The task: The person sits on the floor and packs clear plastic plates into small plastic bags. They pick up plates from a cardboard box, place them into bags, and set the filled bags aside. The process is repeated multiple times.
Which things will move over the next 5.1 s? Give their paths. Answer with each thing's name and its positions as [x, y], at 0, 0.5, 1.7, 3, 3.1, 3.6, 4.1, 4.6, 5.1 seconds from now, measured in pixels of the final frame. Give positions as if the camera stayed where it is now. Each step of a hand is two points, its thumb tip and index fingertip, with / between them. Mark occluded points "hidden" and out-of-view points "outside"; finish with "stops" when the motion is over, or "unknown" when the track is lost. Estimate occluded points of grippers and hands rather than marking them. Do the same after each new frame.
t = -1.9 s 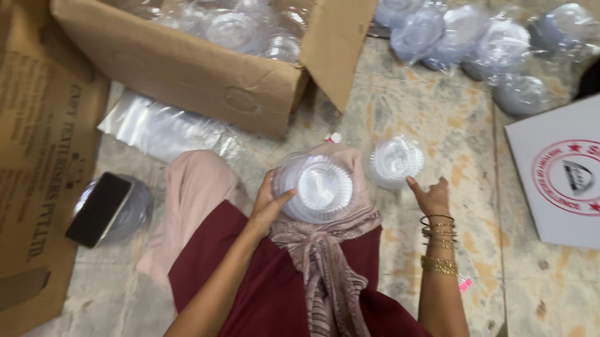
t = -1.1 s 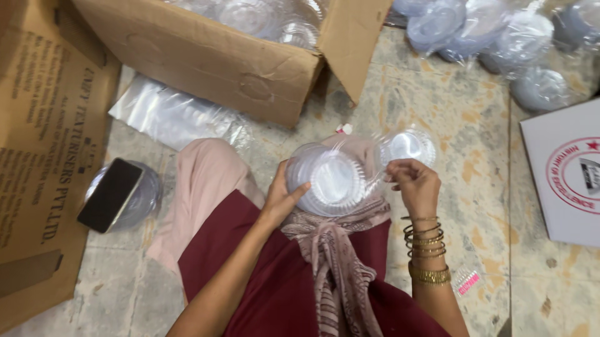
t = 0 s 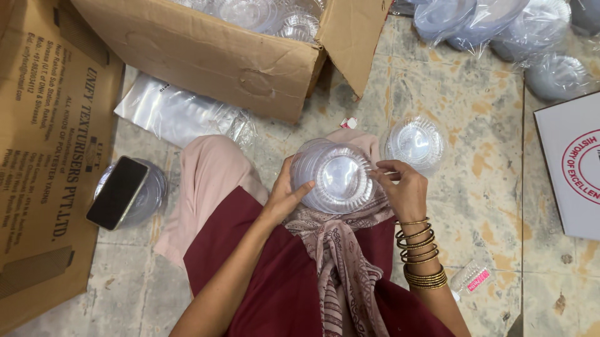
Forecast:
clear plastic plate: [343, 178] [372, 156] hidden hidden hidden hidden hidden hidden hidden
clear plastic plate: hidden hidden [342, 179] [397, 158] [416, 150] hidden hidden hidden hidden
clear plastic plate: hidden hidden hidden hidden hidden [342, 180] [400, 136] [446, 122] [412, 150]
right hand: [374, 173]/[382, 165] [406, 164]/[403, 161] [375, 172]/[379, 165] [422, 177]/[429, 175] [420, 175]/[426, 172] [381, 177]/[383, 170] [426, 158]/[431, 155] [468, 156]/[483, 153] [411, 169]/[418, 167]

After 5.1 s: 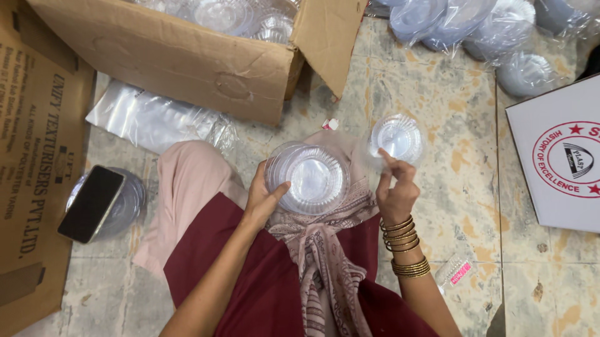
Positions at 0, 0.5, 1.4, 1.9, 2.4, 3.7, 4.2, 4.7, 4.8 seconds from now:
clear plastic plate: hidden hidden [397, 116] [402, 135] hidden hidden hidden hidden hidden
clear plastic plate: hidden hidden hidden hidden [322, 178] [397, 143] hidden hidden hidden
clear plastic plate: hidden hidden hidden hidden hidden hidden [323, 177] [425, 105] [427, 108]
right hand: [389, 166]/[395, 163] [381, 169]/[378, 170] [409, 151]/[424, 140] [417, 160]/[425, 151] [350, 170]/[355, 160] [395, 168]/[389, 164] [355, 167]/[360, 157] [432, 147]/[443, 144] [434, 148]/[444, 145]

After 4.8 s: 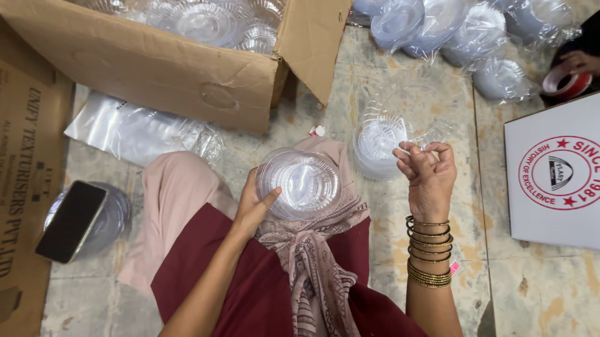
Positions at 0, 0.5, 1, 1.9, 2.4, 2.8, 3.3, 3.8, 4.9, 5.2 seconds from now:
clear plastic plate: hidden hidden [314, 184] [381, 140] hidden hidden hidden hidden hidden hidden
clear plastic plate: hidden hidden hidden hidden [310, 181] [374, 115] hidden hidden hidden hidden
clear plastic plate: hidden hidden hidden hidden hidden hidden hidden hidden [359, 134] [383, 115]
right hand: [417, 151]/[427, 148] [357, 175]/[351, 172] [343, 175]/[347, 166] [390, 162]/[382, 160] [352, 168]/[352, 166] [387, 151]/[392, 139] [364, 175]/[361, 167] [358, 175]/[353, 173] [373, 158]/[382, 138] [391, 151]/[409, 136]

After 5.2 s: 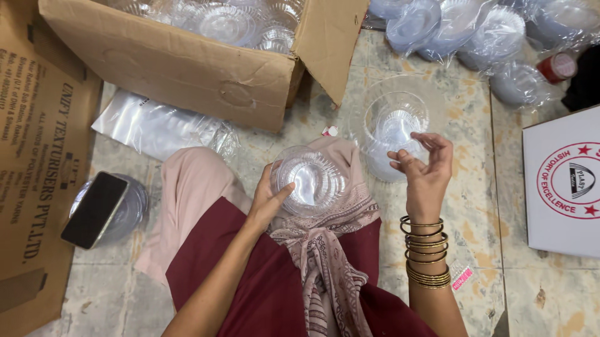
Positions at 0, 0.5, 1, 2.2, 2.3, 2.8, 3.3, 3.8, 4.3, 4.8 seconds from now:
clear plastic plate: hidden hidden [317, 181] [353, 142] [361, 140] [393, 130] [402, 130] hidden hidden hidden
clear plastic plate: hidden hidden hidden hidden hidden hidden hidden [320, 184] [397, 122] hidden
left hand: [294, 185]/[284, 161] [294, 184]/[285, 160] [289, 177]/[288, 159] [294, 174]/[292, 156] [293, 178]/[289, 160] [288, 182]/[284, 163] [285, 178]/[285, 165] [286, 175]/[289, 163] [288, 177]/[287, 162] [294, 181]/[287, 160]
right hand: [404, 153]/[422, 138] [396, 157]/[387, 160] [341, 177]/[345, 171] [369, 159]/[371, 156] [384, 156]/[389, 149] [402, 149]/[391, 152] [394, 163]/[377, 172] [347, 179]/[355, 175] [391, 154]/[410, 137] [385, 170]/[378, 162]

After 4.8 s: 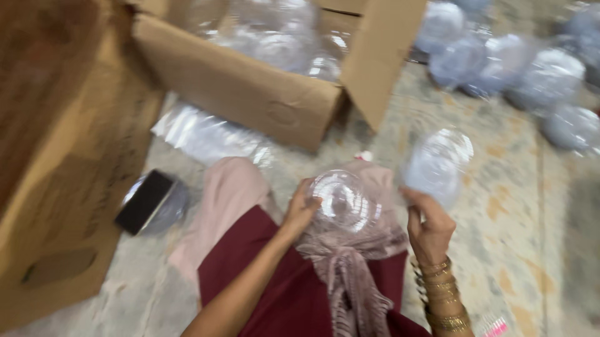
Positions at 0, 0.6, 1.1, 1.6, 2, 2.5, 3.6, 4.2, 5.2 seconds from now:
stack of clear plastic plates: [341, 199] [323, 193] [305, 161] [297, 167] [293, 168] [287, 169] stops
pile of clear plastic plates: [436, 168] [436, 168] [436, 168] [436, 168] [436, 168] [436, 168] [424, 184] [440, 187] [418, 207]
left hand: [322, 199]/[318, 178] [310, 198]/[306, 179] [294, 160]/[291, 147] [296, 163]/[292, 142] [296, 157]/[284, 139] [295, 151]/[296, 148] [411, 142]/[396, 137] [408, 141]/[423, 144] [343, 109]/[334, 87]
right hand: [417, 199]/[411, 190] [409, 204]/[407, 197] [421, 192]/[413, 191] [400, 195]/[407, 184] [381, 200]/[400, 178] [372, 201]/[390, 182] [427, 174]/[449, 162] [437, 203]/[461, 186] [407, 206]/[417, 200]

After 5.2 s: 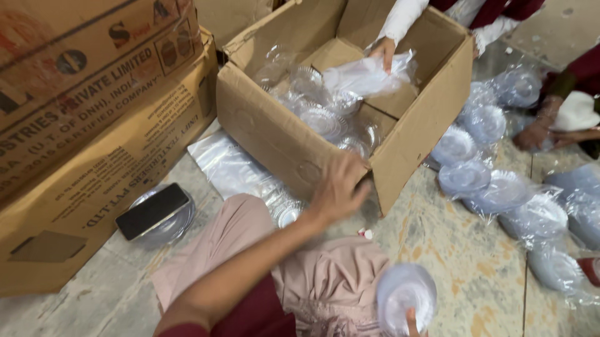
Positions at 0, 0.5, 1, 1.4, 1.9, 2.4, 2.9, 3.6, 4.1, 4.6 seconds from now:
bundle of clear plastic bags: [367, 76] [373, 77] [349, 142] [320, 236] [331, 251] [322, 243] [315, 226] [312, 248] [306, 244] [307, 252]
single clear plastic bag: hidden hidden hidden hidden [390, 246] [436, 255] [408, 224] [418, 203] [418, 203] hidden
left hand: [366, 187]/[364, 167] [339, 83]/[338, 78] [305, 175]/[305, 172] [289, 254]/[288, 244] [292, 273]/[296, 254] [288, 263]/[286, 249] [288, 244]/[298, 224] [296, 271]/[293, 266] [297, 277]/[308, 256] [298, 281]/[296, 277]
right hand: [394, 295]/[404, 292] [405, 302]/[412, 306] [406, 297]/[430, 301] [368, 264]/[379, 241] [382, 258]/[379, 262] [483, 287]/[471, 284] [421, 272]/[420, 267] [325, 239]/[325, 237] [314, 248]/[317, 246] [345, 224]/[354, 225]

